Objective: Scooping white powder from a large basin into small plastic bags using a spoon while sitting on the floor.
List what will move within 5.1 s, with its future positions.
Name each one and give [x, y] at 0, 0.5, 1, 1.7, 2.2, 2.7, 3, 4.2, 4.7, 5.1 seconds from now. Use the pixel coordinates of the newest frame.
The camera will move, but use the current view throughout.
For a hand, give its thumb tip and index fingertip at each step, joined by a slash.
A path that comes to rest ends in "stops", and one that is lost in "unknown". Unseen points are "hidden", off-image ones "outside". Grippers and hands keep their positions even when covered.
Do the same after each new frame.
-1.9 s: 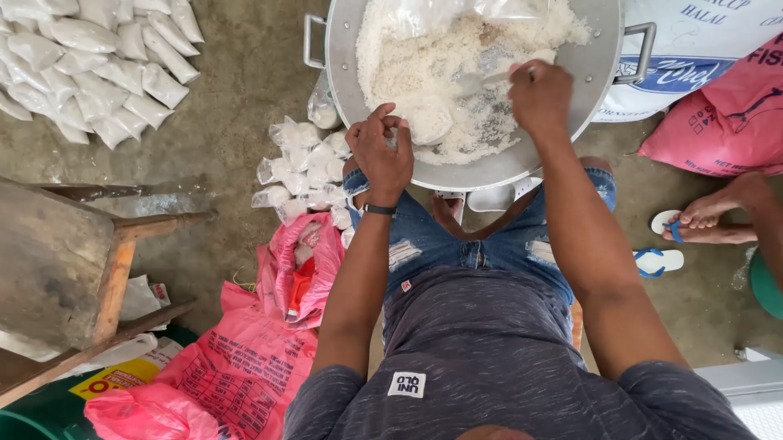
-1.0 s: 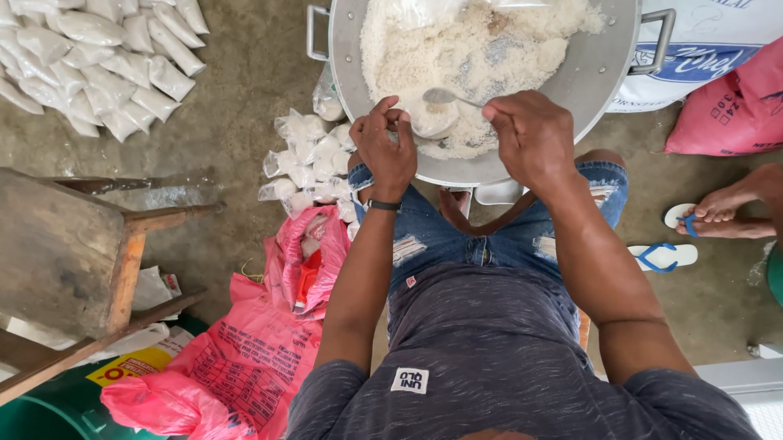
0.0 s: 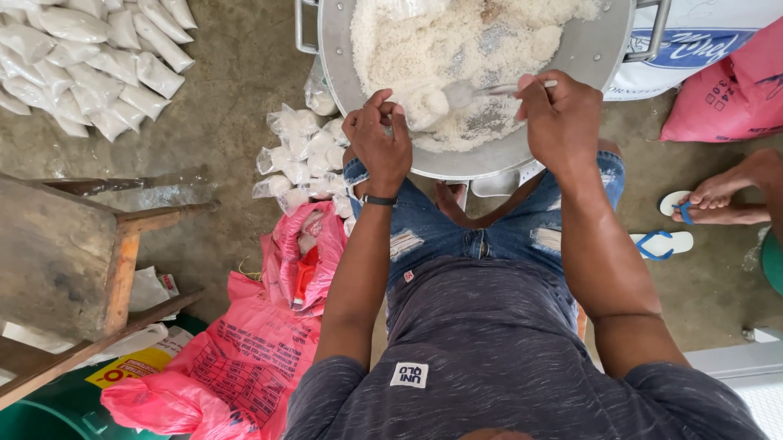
metal spoon: [492, 89] [500, 61] [483, 60] [477, 61] [457, 95] [458, 65] [472, 46] hidden hidden hidden
small clear plastic bag of white powder: [423, 106] [425, 105] [425, 105] [427, 105] [422, 109] [424, 105] [423, 106] [423, 106] [422, 90] [419, 94]
left hand: [398, 110]/[392, 90] [403, 112]/[393, 93] [400, 112]/[390, 92] [400, 113]/[393, 92] [398, 109]/[390, 91] [402, 112]/[394, 92] [400, 112]/[392, 92] [401, 98]/[401, 99] [389, 76]/[397, 73] [384, 71]/[391, 69]
right hand: [525, 82]/[519, 91] [532, 57]/[518, 61] [518, 55]/[507, 61] [521, 59]/[502, 60] [480, 97]/[476, 107] [482, 61]/[476, 64] [501, 48]/[497, 54] [501, 100]/[497, 95] [479, 56]/[467, 60] [441, 78]/[443, 79]

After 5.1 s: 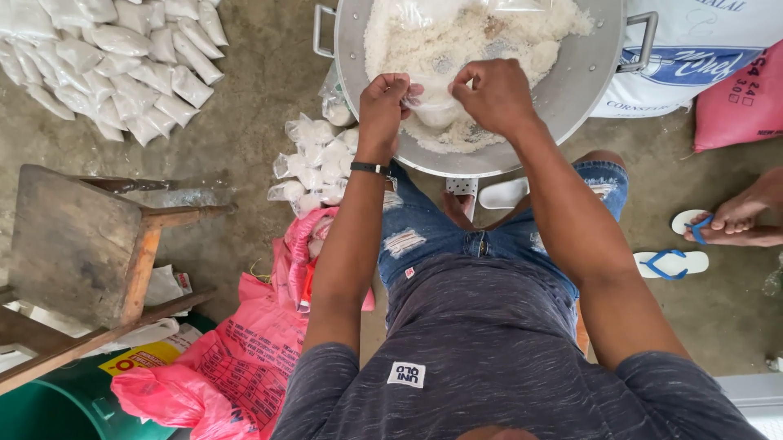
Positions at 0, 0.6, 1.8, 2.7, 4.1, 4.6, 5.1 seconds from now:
metal spoon: hidden [530, 113] [530, 113] hidden hidden [534, 79] [514, 55]
small clear plastic bag of white powder: [434, 104] [443, 99] [445, 103] [457, 90] [462, 101] [454, 108] [458, 112]
left hand: [402, 81]/[408, 81] [424, 79]/[428, 86] [412, 86]/[418, 98] [441, 85]/[442, 92] [440, 88]/[438, 95] [435, 112]/[413, 87] [441, 130]/[412, 90]
right hand: [456, 90]/[458, 90] [463, 84]/[479, 79] [471, 89]/[471, 87] [491, 56]/[484, 55] [483, 56]/[489, 61] [542, 43]/[545, 77] [532, 52]/[519, 52]

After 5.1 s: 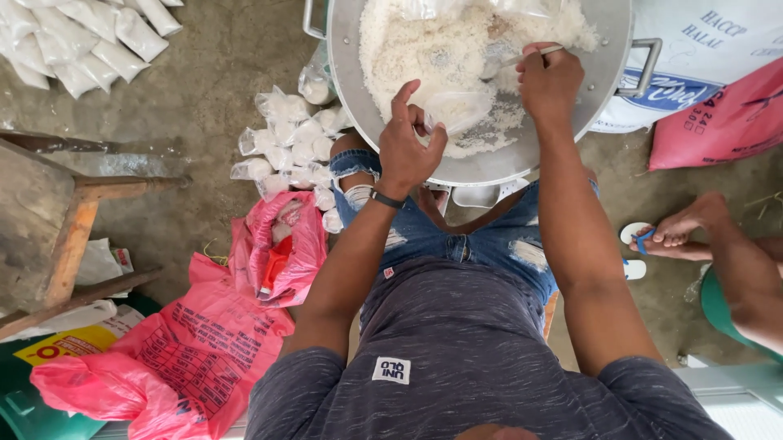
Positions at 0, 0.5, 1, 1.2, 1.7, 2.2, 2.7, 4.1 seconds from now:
metal spoon: [519, 57] [510, 52] [471, 106] [494, 75] [453, 56] [515, 56] [487, 104] [478, 53]
small clear plastic bag of white powder: [458, 110] [454, 115] [453, 121] [441, 109] [428, 110] [448, 107] [450, 116] [449, 118]
left hand: [438, 127]/[412, 81] [438, 131]/[408, 83] [433, 129]/[400, 77] [423, 129]/[390, 79] [415, 129]/[386, 84] [432, 128]/[399, 82] [433, 128]/[403, 84] [434, 133]/[406, 89]
right hand: [536, 57]/[523, 54] [536, 44]/[521, 38] [484, 114]/[480, 103] [525, 75]/[516, 68] [471, 48]/[459, 46] [550, 44]/[536, 41] [502, 107]/[494, 102] [492, 43]/[482, 44]

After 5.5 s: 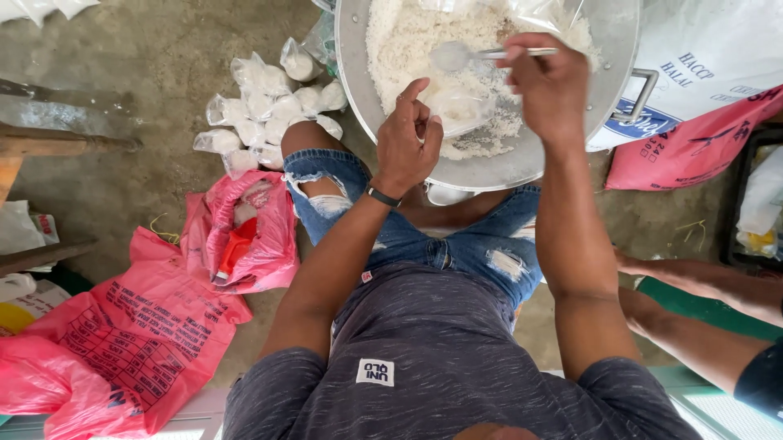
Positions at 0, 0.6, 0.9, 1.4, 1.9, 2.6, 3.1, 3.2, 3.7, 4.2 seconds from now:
metal spoon: [487, 54] [423, 53] [484, 47] [509, 50] [510, 98] [514, 40] [529, 88] [540, 64] [493, 52] [519, 94]
right hand: [514, 53]/[508, 44] [441, 54]/[436, 42] [507, 44]/[495, 35] [529, 45]/[521, 39] [530, 103]/[529, 90] [536, 40]/[529, 31] [550, 90]/[549, 76] [567, 69]/[565, 58] [516, 51]/[509, 40] [548, 99]/[547, 89]

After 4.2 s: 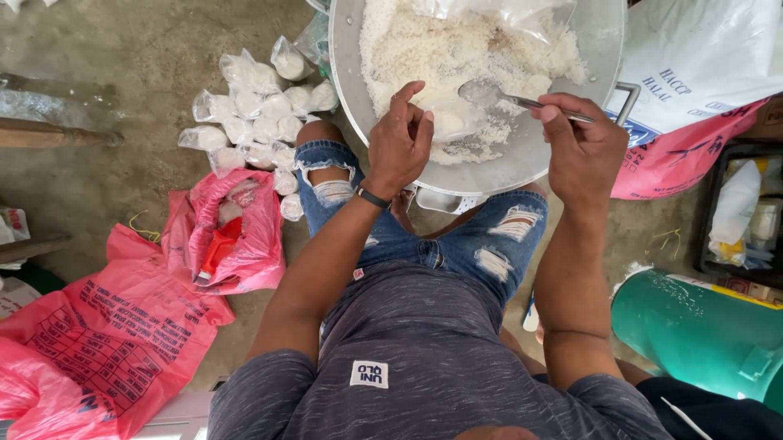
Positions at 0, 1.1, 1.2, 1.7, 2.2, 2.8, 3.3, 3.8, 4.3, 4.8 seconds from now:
metal spoon: [519, 101] [508, 51] [531, 67] [513, 79] [493, 61] [525, 81] [469, 65] [507, 105] [482, 126] [537, 78]
left hand: [426, 117]/[417, 82] [427, 113]/[423, 105] [426, 113]/[422, 104] [429, 117]/[419, 101] [424, 116]/[418, 97] [422, 119]/[417, 100] [426, 123]/[419, 101] [424, 122]/[419, 102] [428, 122]/[423, 103] [431, 127]/[428, 108]
right hand: [547, 108]/[546, 99] [540, 53]/[535, 44] [562, 68]/[555, 59] [541, 77]/[532, 72] [517, 62]/[513, 50] [552, 86]/[550, 74] [490, 63]/[482, 54] [531, 116]/[530, 107] [498, 136]/[492, 123] [569, 77]/[563, 67]

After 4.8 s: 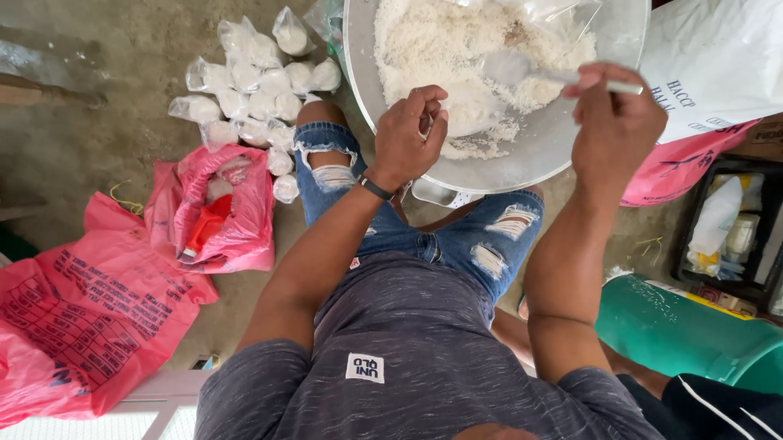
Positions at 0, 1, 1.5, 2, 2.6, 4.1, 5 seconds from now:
metal spoon: [558, 77] [502, 53] [546, 104] [503, 61] [564, 90] [514, 127] [512, 34]
right hand: [591, 80]/[586, 68] [525, 49]/[518, 44] [573, 105]/[570, 94] [530, 56]/[520, 53] [592, 92]/[584, 81] [536, 144]/[534, 132] [542, 33]/[533, 26]

